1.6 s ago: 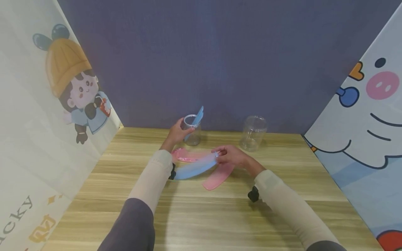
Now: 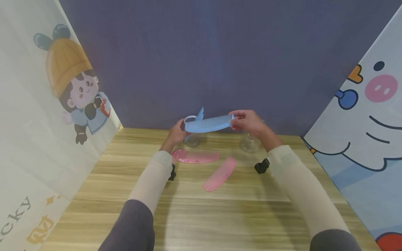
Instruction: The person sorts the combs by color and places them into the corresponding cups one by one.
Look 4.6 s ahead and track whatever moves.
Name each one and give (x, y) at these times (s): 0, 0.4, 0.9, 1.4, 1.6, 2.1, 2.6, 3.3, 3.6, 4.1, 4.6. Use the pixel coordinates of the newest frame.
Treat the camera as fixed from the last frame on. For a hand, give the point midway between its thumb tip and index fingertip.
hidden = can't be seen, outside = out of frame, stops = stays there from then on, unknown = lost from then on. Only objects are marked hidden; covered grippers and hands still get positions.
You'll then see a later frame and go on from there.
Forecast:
blue plastic comb: (209, 124) (209, 115) (205, 110) (200, 120) stops
wide clear plastic cup: (251, 141) (251, 141) (251, 141) (251, 141) (251, 141) (251, 141) (251, 141) (251, 141) (258, 134) (256, 133) (255, 137)
right hand: (232, 117) (230, 107) (217, 96) (221, 100) (228, 102) (242, 108) (252, 115) (262, 124) (263, 125) stops

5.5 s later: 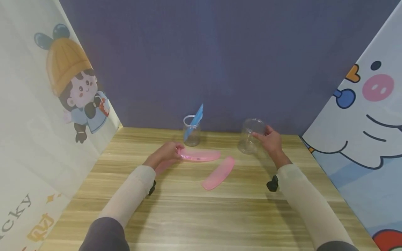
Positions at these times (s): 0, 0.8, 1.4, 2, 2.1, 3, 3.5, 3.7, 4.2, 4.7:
pink plastic comb: (199, 156) (200, 151) (202, 150) (207, 142) (208, 140) (225, 124) (232, 121) (233, 120) (248, 129) (248, 129)
left hand: (184, 154) (186, 148) (188, 145) (191, 139) (192, 137) (209, 120) (218, 115) (221, 113) (225, 111) (212, 122)

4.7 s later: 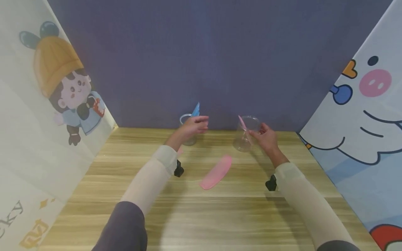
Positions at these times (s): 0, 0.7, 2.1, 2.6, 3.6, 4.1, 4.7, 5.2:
pink plastic comb: (180, 151) (180, 151) (180, 151) (169, 166) (173, 163) (176, 160) (176, 152) (178, 150)
left hand: (209, 121) (189, 132) (162, 168) (151, 178) (153, 170) (159, 161) (162, 152) (164, 148)

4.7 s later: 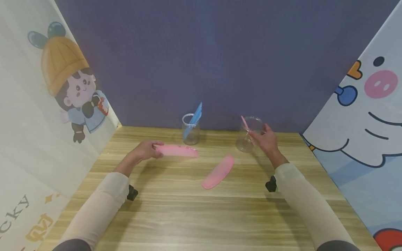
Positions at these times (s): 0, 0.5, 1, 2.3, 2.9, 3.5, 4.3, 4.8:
pink plastic comb: (176, 151) (178, 149) (186, 146) (208, 130) (223, 116) (236, 114) (247, 125) (247, 125)
left hand: (164, 151) (166, 147) (175, 142) (193, 126) (206, 112) (225, 109) (230, 116) (222, 127)

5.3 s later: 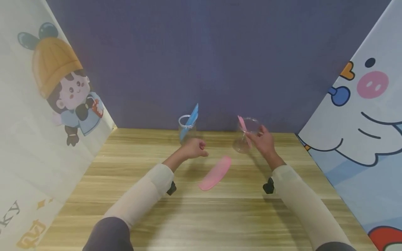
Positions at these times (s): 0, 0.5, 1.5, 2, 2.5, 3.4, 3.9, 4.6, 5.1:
pink plastic comb: (216, 174) (216, 174) (217, 174) (218, 172) (217, 170) (215, 164) (214, 160) (218, 158) (218, 156)
left hand: (209, 151) (206, 173) (205, 190) (202, 185) (201, 179) (203, 167) (203, 159) (207, 155) (207, 152)

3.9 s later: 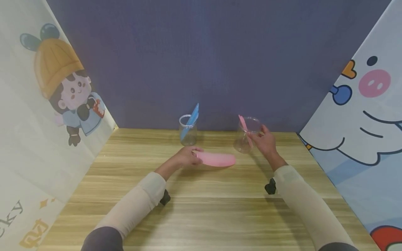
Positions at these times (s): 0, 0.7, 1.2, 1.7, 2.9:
pink plastic comb: (215, 160) (219, 157) (219, 155) (217, 145) (226, 123)
left hand: (204, 158) (208, 155) (208, 152) (204, 143) (214, 117)

